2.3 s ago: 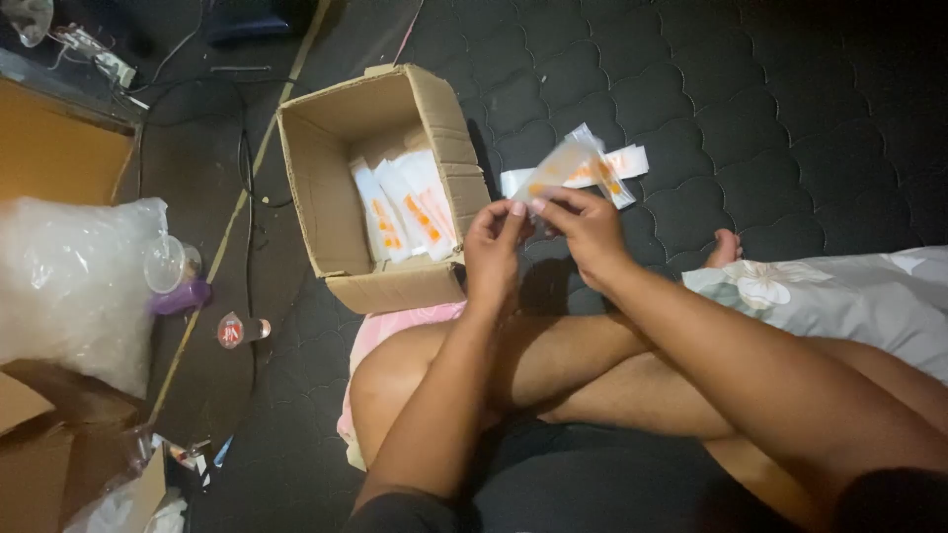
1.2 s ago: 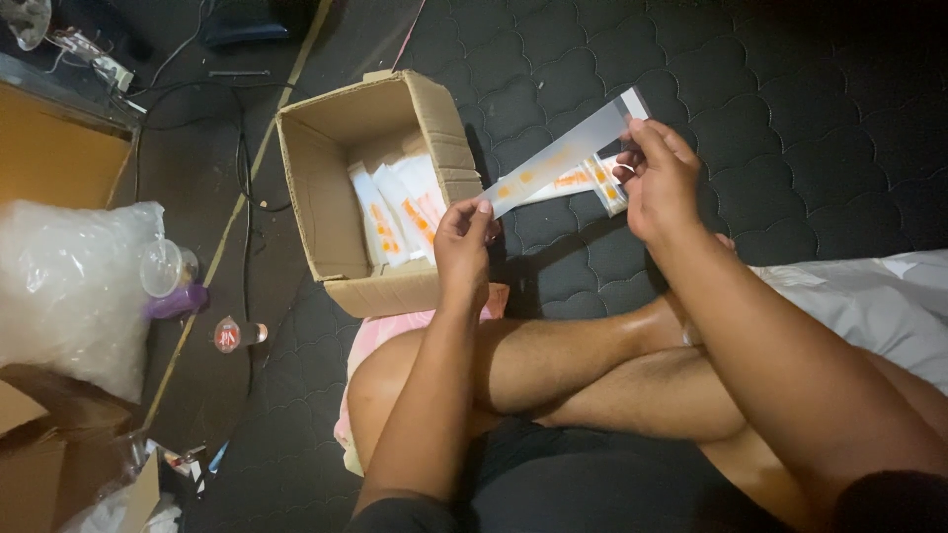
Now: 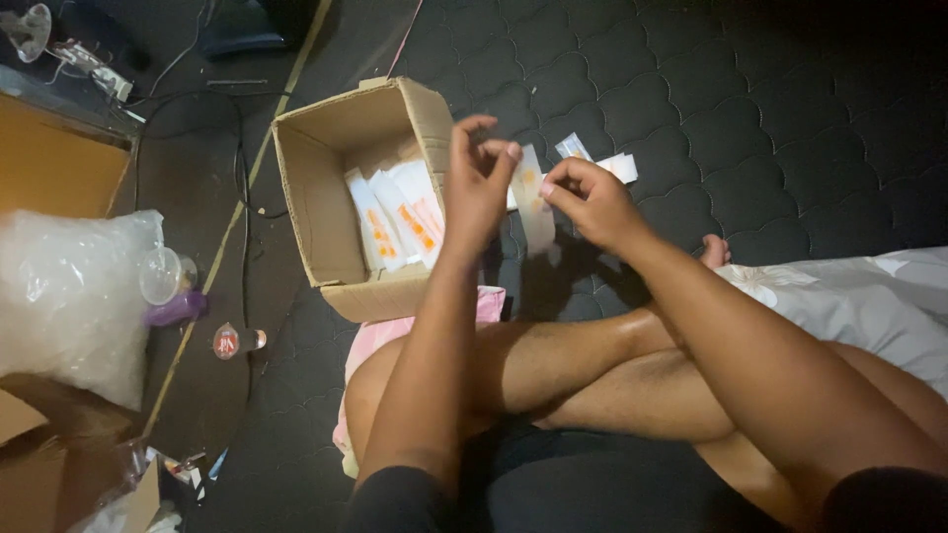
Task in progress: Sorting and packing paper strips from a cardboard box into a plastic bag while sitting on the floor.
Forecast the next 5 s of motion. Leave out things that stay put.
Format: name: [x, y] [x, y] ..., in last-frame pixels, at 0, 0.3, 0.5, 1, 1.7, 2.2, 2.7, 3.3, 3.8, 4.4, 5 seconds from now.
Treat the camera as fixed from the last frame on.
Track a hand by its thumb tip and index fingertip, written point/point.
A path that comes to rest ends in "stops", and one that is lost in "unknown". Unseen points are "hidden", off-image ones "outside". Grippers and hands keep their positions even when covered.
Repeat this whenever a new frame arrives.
translucent strip with orange print: [532, 197] [517, 189] [506, 180] [515, 176] [541, 169] [546, 147] [537, 147] [547, 183] [582, 165] [552, 152] [548, 151]
left hand: [517, 150]/[496, 123] [491, 101]/[471, 85] [474, 85]/[455, 70] [477, 89]/[466, 67] [497, 203]/[492, 198] [474, 192]/[473, 189] [478, 194]/[472, 184] [516, 213]/[522, 202] [544, 211]/[521, 196] [479, 197]/[474, 189] [473, 198]/[474, 190]
right hand: [542, 189]/[539, 190] [534, 217]/[539, 220] [528, 244]/[537, 249] [520, 238]/[524, 248] [546, 179]/[546, 182] [618, 129]/[616, 121] [627, 129]/[619, 120] [543, 180]/[537, 205] [537, 184]/[535, 186] [609, 136]/[604, 143] [631, 128]/[611, 132]

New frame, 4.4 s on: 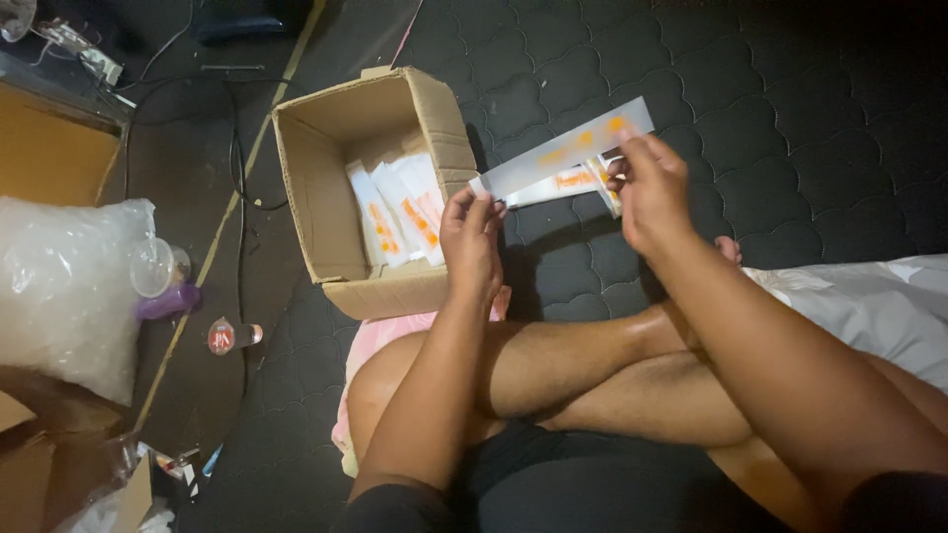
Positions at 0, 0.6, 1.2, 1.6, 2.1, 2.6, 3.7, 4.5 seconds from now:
translucent strip with orange print: [563, 150] [559, 148] [552, 207] [545, 189] [515, 128] [567, 142] [557, 148] [542, 211]
left hand: [486, 194]/[481, 186] [480, 195]/[481, 187] [547, 191]/[538, 167] [521, 129]/[509, 107] [480, 47]/[475, 26] [490, 131]/[482, 136] [473, 193]/[485, 203] [503, 188]/[508, 187]
right hand: [622, 134]/[617, 141] [647, 126]/[625, 130] [552, 190]/[554, 188] [556, 192]/[552, 199] [546, 213]/[548, 224] [540, 183]/[534, 180] [644, 120]/[628, 118] [588, 156]/[594, 143]

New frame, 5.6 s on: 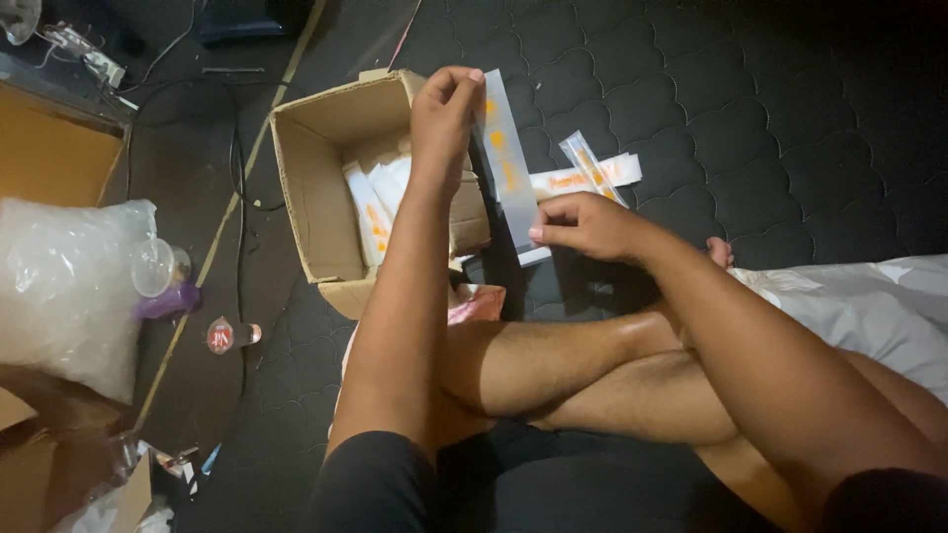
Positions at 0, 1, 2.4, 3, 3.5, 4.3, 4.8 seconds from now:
translucent strip with orange print: [508, 166] [553, 163] [568, 179] [554, 157] [539, 151] [545, 193] [514, 151]
left hand: [477, 75]/[476, 92] [488, 197]/[482, 189] [507, 203]/[498, 172] [488, 197]/[483, 188] [475, 192]/[474, 187] [539, 173]/[530, 139] [489, 88]/[477, 53]
right hand: [531, 234]/[543, 246] [557, 172]/[553, 174] [537, 186]/[551, 195] [574, 162]/[578, 161] [622, 131]/[619, 130] [545, 178]/[545, 181] [537, 202]/[539, 209]

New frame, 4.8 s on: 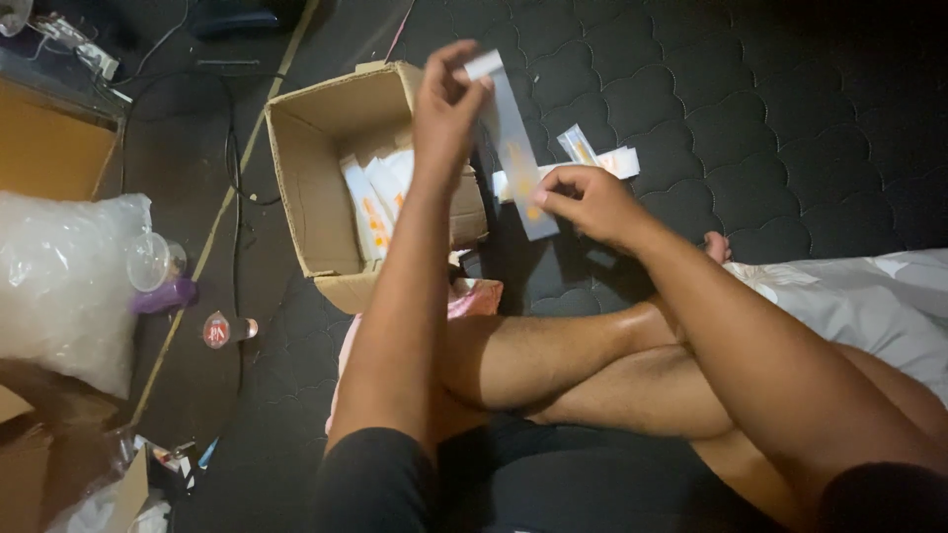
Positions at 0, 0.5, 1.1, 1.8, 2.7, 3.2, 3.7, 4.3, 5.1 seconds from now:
translucent strip with orange print: [512, 145] [499, 125] [556, 155] [566, 137] [556, 136] [548, 150] [541, 197] [522, 190] [550, 166]
left hand: [487, 81]/[475, 45] [476, 55]/[466, 23] [518, 201]/[528, 208] [477, 193]/[487, 201] [471, 186]/[470, 181] [471, 186]/[465, 176] [524, 186]/[520, 167] [489, 108]/[485, 87] [518, 198]/[509, 190]
right hand: [536, 197]/[537, 203] [532, 212]/[537, 222] [528, 197]/[520, 194] [615, 127]/[607, 124] [621, 126]/[615, 126] [612, 132]/[622, 115] [539, 183]/[535, 188] [528, 215]/[531, 218] [528, 186]/[530, 188]

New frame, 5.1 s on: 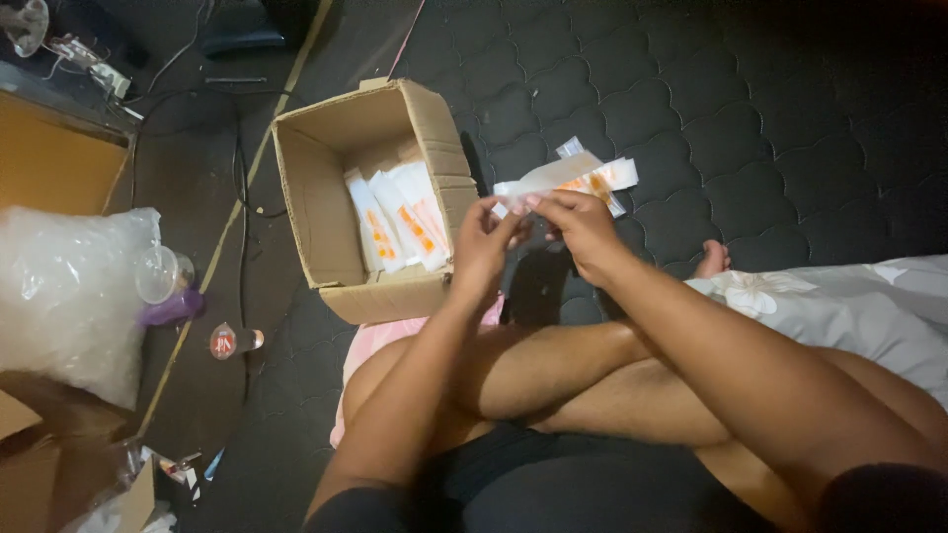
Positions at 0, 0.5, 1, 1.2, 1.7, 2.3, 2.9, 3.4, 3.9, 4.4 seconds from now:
translucent strip with orange print: [548, 178] [558, 154] [547, 158] [548, 158] [563, 184] [563, 156] [547, 150] [566, 181] [563, 188] [564, 190]
small clear packet with orange contents: [595, 181] [595, 181] [595, 181] [595, 181] [595, 181] [595, 181] [595, 181] [595, 181] [568, 180] [589, 138]
left hand: [517, 210]/[508, 202] [497, 202]/[491, 193] [489, 203]/[486, 194] [491, 204]/[489, 192] [512, 217]/[505, 169] [497, 196]/[489, 188] [476, 193]/[467, 182] [557, 246]/[539, 200] stops
right hand: [526, 198]/[528, 199] [580, 162]/[583, 159] [625, 133]/[621, 132] [628, 134]/[623, 130] [533, 195]/[542, 198] [559, 170]/[565, 167] [614, 138]/[621, 128] [620, 183]/[625, 171] [596, 216]/[622, 169] [630, 168]/[628, 134]

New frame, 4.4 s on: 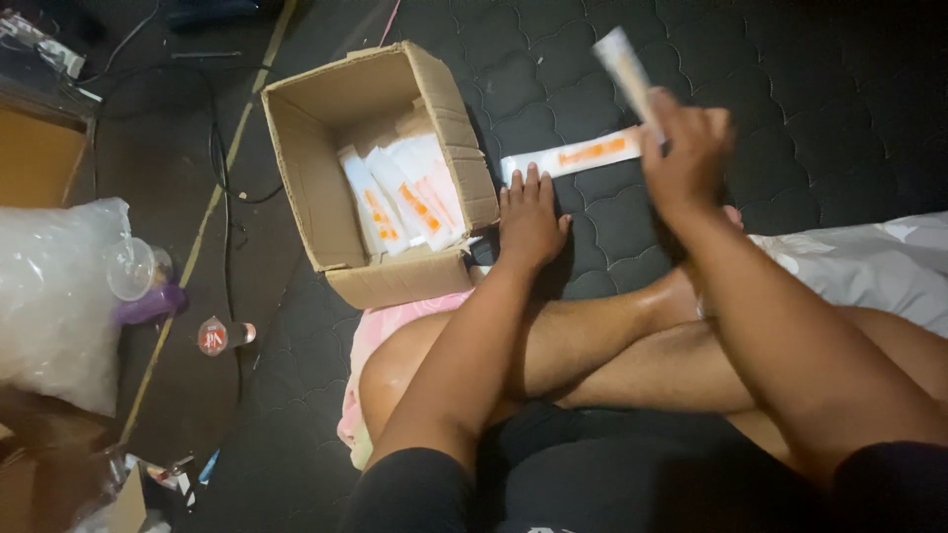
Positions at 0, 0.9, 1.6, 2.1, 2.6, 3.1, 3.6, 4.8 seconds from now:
translucent strip with orange print: [575, 157] [588, 139] stops
translucent strip with orange print: hidden hidden [380, 176] [411, 141] [612, 121] [604, 125] [573, 114] [570, 160]
small clear packet with orange contents: [633, 84] [589, 129] stops
left hand: [568, 216]/[544, 172] [341, 142]/[352, 147] [366, 181]/[368, 185] [369, 128]/[392, 135] [562, 139]/[556, 143] [564, 148]/[558, 147] [526, 142]/[525, 141] [551, 104]/[554, 113]
right hand: [651, 127]/[651, 91] [425, 160]/[420, 145] [422, 202]/[420, 202] [438, 163]/[432, 150] [586, 147]/[588, 140] [593, 140]/[596, 140] [654, 100]/[648, 97] [582, 169]/[577, 173]

